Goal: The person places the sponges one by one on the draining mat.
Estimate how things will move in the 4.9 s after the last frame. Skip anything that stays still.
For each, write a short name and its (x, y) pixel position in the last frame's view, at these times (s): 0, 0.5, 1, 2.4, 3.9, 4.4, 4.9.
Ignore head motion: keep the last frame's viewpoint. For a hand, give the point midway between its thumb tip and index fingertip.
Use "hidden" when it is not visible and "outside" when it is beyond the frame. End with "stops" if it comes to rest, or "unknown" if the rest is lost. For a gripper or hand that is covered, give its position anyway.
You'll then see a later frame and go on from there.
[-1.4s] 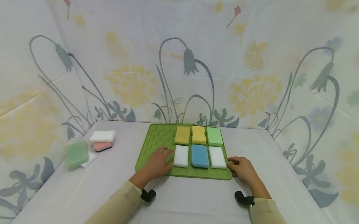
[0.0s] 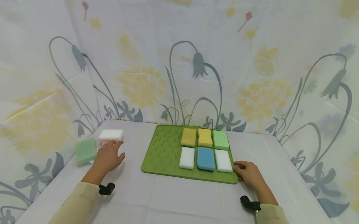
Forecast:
dull green sponge: (86, 151) (86, 151) (84, 145) (88, 140) (129, 126) (140, 126) (151, 127)
left hand: (125, 147) (110, 148) (101, 150) (102, 147) (139, 135) (149, 134) (159, 134)

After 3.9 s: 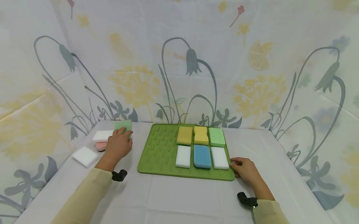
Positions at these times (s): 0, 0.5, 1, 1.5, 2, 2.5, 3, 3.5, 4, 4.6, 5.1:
dull green sponge: (123, 127) (135, 127) (146, 127) (155, 127) (162, 128) (167, 129) (169, 130) (169, 130) (169, 130) (168, 134) (168, 134)
left hand: (133, 135) (145, 134) (155, 134) (162, 135) (169, 136) (174, 137) (176, 138) (177, 139) (177, 137) (172, 135) (162, 134)

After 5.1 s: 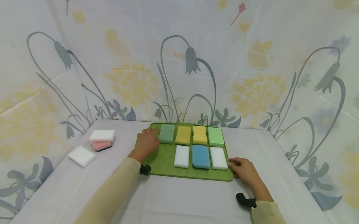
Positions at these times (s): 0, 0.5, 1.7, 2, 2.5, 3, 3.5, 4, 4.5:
white sponge: (103, 135) (103, 135) (97, 135) (97, 135) (96, 135) (96, 134) (106, 131) (118, 134) (129, 138)
left hand: (160, 133) (144, 132) (119, 132) (117, 132) (116, 132) (117, 133) (124, 134) (133, 141) (139, 149)

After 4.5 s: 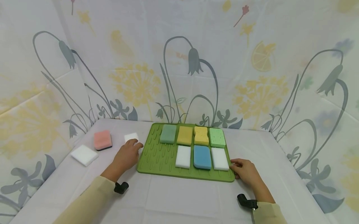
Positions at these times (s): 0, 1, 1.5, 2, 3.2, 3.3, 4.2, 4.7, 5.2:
white sponge: (131, 138) (152, 145) (160, 147) (165, 149) (167, 151) (167, 151) (165, 155) stops
left hand: (141, 148) (158, 158) (164, 161) (169, 163) (171, 162) (171, 161) (152, 151) (134, 147) (119, 146)

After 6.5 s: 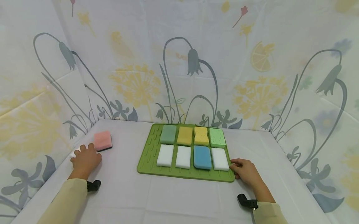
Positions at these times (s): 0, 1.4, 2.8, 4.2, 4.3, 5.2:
white sponge: (75, 154) (91, 136) (130, 128) (153, 131) (153, 131) (156, 132)
left hand: (97, 152) (105, 141) (139, 135) (159, 138) stops

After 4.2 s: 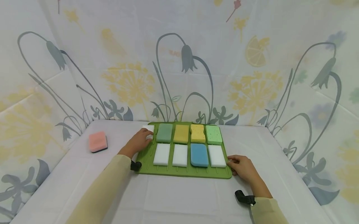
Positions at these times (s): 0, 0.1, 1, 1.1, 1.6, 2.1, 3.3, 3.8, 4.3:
left hand: (155, 137) (156, 137) (157, 138) (156, 138) (148, 139) (139, 139) (113, 138) (110, 140) (110, 141)

